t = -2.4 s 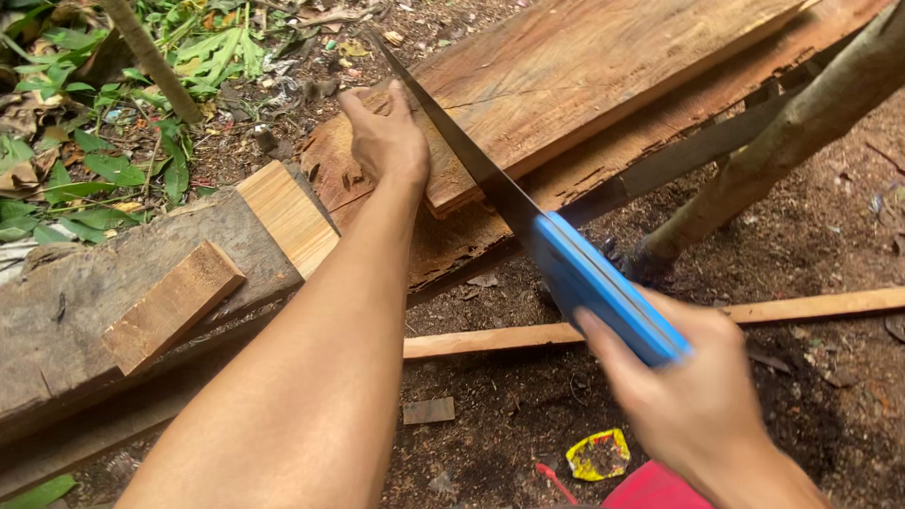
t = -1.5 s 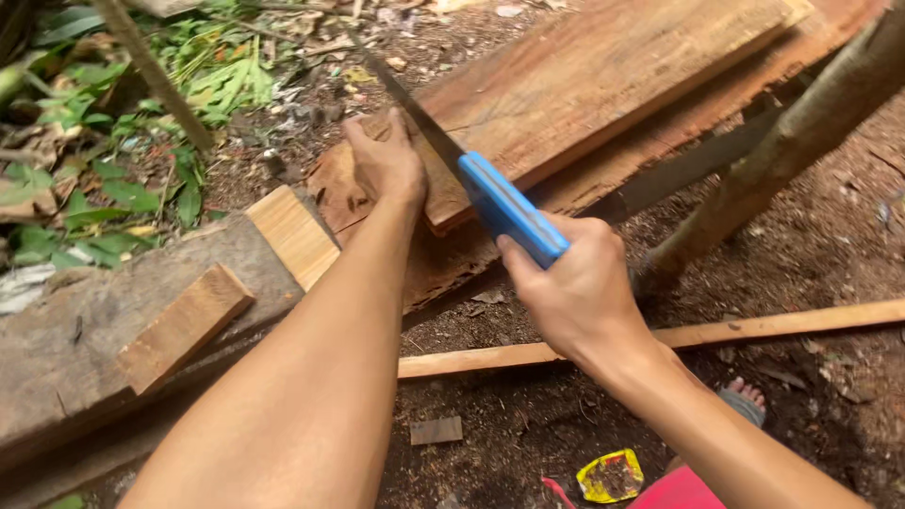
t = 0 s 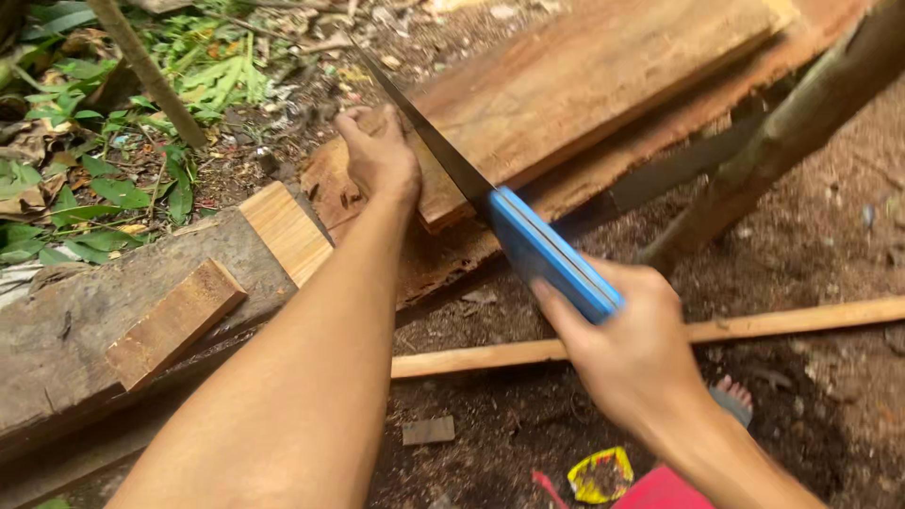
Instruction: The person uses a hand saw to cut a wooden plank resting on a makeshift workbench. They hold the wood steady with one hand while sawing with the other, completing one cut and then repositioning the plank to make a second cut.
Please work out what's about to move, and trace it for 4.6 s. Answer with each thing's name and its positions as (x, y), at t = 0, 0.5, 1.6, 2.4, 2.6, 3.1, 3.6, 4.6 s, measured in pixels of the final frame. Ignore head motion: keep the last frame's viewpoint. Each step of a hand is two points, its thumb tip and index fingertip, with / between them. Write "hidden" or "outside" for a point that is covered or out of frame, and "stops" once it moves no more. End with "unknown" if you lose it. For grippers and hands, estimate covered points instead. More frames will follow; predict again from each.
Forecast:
hand saw with blue handle: (491, 202) (455, 157) (540, 256) (541, 261) (460, 166) (537, 258) (468, 181) (498, 208)
right hand: (549, 304)/(546, 297) (501, 232)/(512, 251) (608, 362)/(607, 328) (588, 343)/(586, 313) (505, 238)/(519, 263) (595, 349)/(592, 332) (526, 270)/(527, 278) (543, 284)/(536, 274)

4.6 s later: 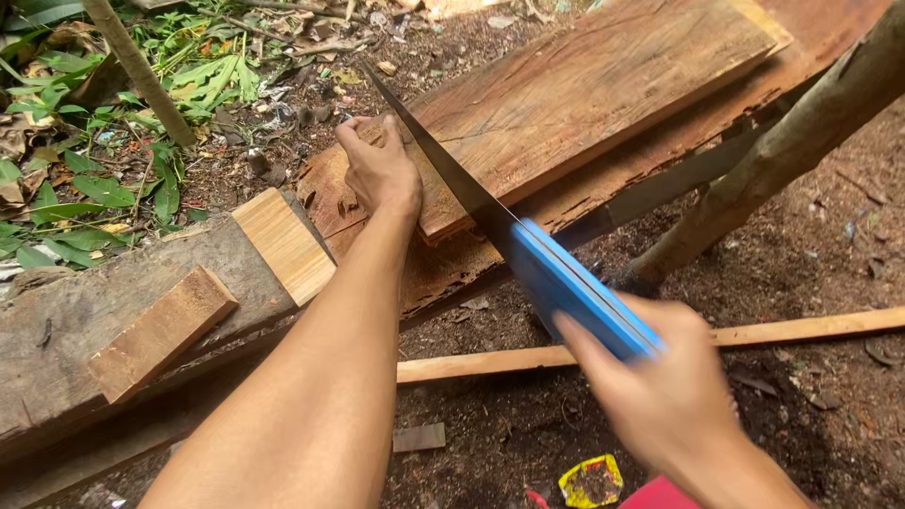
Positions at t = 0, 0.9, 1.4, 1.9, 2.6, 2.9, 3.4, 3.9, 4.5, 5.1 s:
hand saw with blue handle: (508, 236) (462, 198) (531, 281) (538, 295) (539, 292) (460, 188) (543, 289) (528, 276) (479, 221) (466, 198)
right hand: (552, 318)/(543, 306) (507, 277)/(502, 284) (582, 368)/(578, 340) (597, 395)/(599, 355) (594, 394)/(596, 354) (505, 271)/(509, 272) (599, 388)/(596, 354) (595, 382)/(594, 354) (540, 326)/(538, 318) (523, 296)/(526, 308)

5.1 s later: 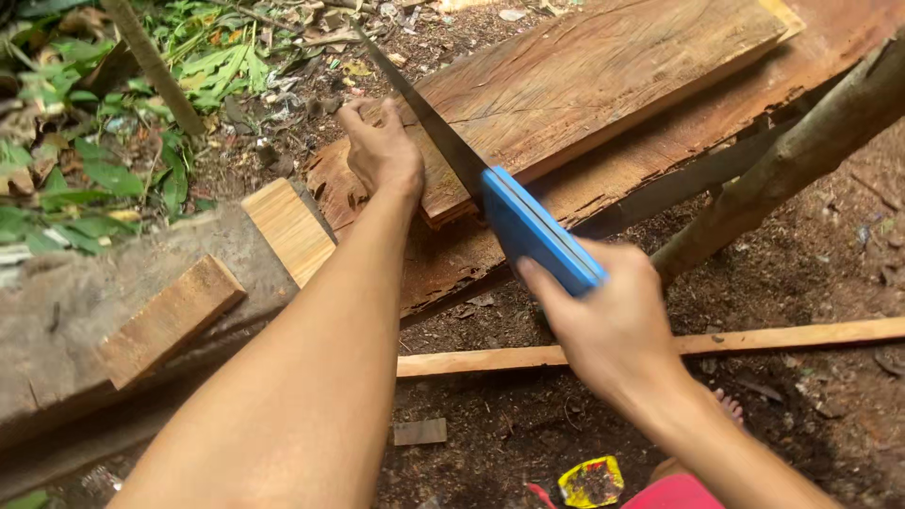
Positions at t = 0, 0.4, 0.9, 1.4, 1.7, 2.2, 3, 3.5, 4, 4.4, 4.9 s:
hand saw with blue handle: (481, 181) (501, 208) (564, 289) (499, 208) (533, 248) (558, 279) (533, 244) (564, 278) (478, 185) (471, 168) (552, 275)
wide brown wooden plank: (573, 88) (575, 97) (572, 97) (571, 98) (574, 100) (567, 97) (570, 98) (574, 101) (570, 105) (587, 112) (571, 103)
right hand: (535, 278)/(537, 292) (548, 296)/(541, 287) (627, 398)/(625, 357) (550, 309)/(544, 305) (585, 343)/(580, 323) (626, 390)/(624, 351) (595, 344)/(588, 332) (634, 386)/(632, 348) (537, 284)/(544, 301) (515, 246)/(535, 276) (613, 375)/(612, 352)

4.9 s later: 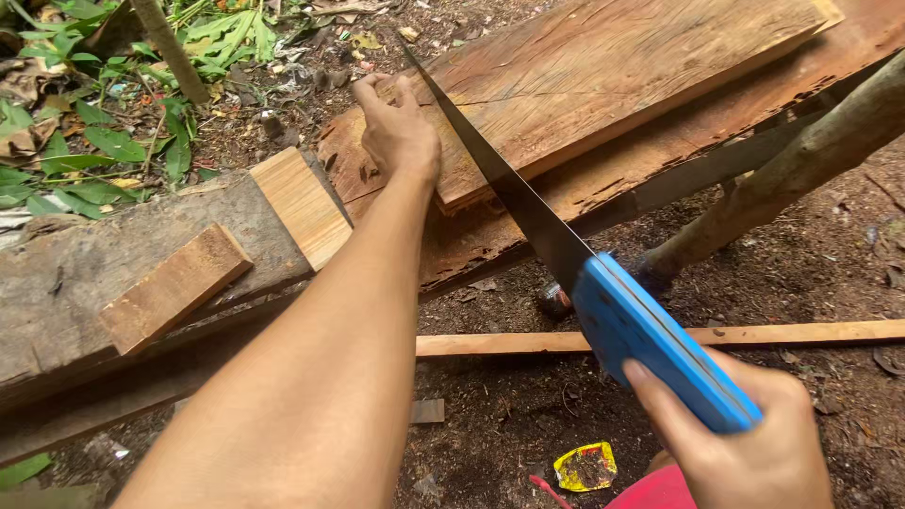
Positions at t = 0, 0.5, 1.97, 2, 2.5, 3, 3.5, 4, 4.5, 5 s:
hand saw with blue handle: (570, 262) (535, 234) (564, 252) (548, 229) (579, 275) (514, 191) (498, 169) (514, 185) (590, 296) (527, 212)
right hand: (630, 369)/(629, 345) (592, 340)/(585, 337) (607, 340)/(601, 328) (595, 325)/(588, 319) (637, 380)/(636, 340) (576, 301)/(588, 325) (545, 260)/(544, 273) (561, 275)/(572, 302) (653, 403)/(654, 367) (582, 326)/(587, 334)

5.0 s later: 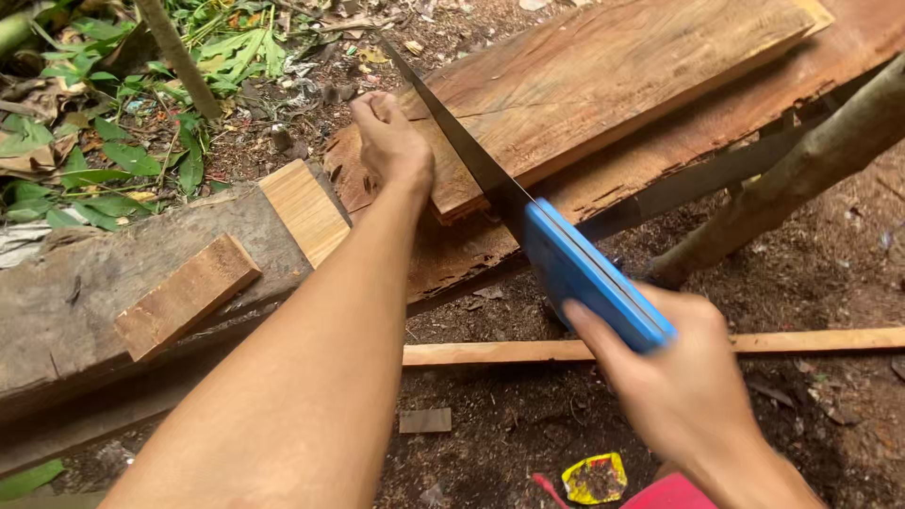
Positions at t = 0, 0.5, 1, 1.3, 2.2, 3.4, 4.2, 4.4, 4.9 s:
hand saw with blue handle: (522, 213) (511, 199) (571, 280) (475, 159) (573, 287) (536, 236) (573, 300) (533, 236) (566, 278)
right hand: (578, 324)/(584, 332) (554, 283)/(551, 277) (632, 380)/(631, 344) (530, 257)/(537, 277) (636, 390)/(639, 349) (595, 349)/(594, 333) (634, 408)/(637, 363) (579, 324)/(579, 306) (621, 372)/(620, 340)

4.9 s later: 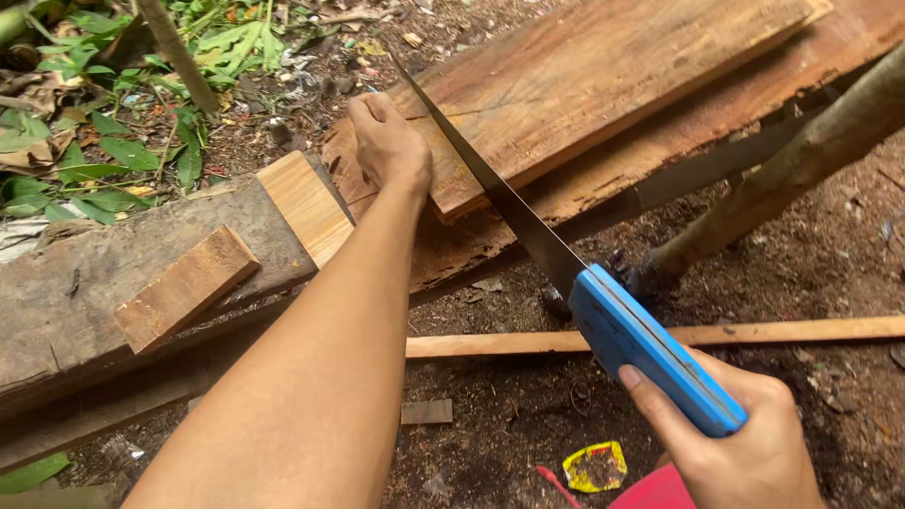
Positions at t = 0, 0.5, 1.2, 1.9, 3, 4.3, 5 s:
hand saw with blue handle: (566, 271) (496, 182) (528, 220) (556, 177) (626, 173) (548, 206) (508, 202)
wide brown wooden plank: (591, 79) (596, 94) (593, 89) (584, 79) (631, 51) (600, 65) (587, 75)
left hand: (375, 89)/(378, 102) (383, 102)/(383, 111) (381, 112)/(385, 122) (373, 109)/(368, 120) (417, 80)/(401, 23) (381, 53)/(384, 75) (373, 80)/(380, 118)
right hand: (619, 364)/(619, 333) (551, 285)/(554, 301) (589, 323)/(588, 326) (615, 306)/(618, 266) (666, 295)/(670, 278) (613, 319)/(618, 262) (556, 279)/(553, 204)

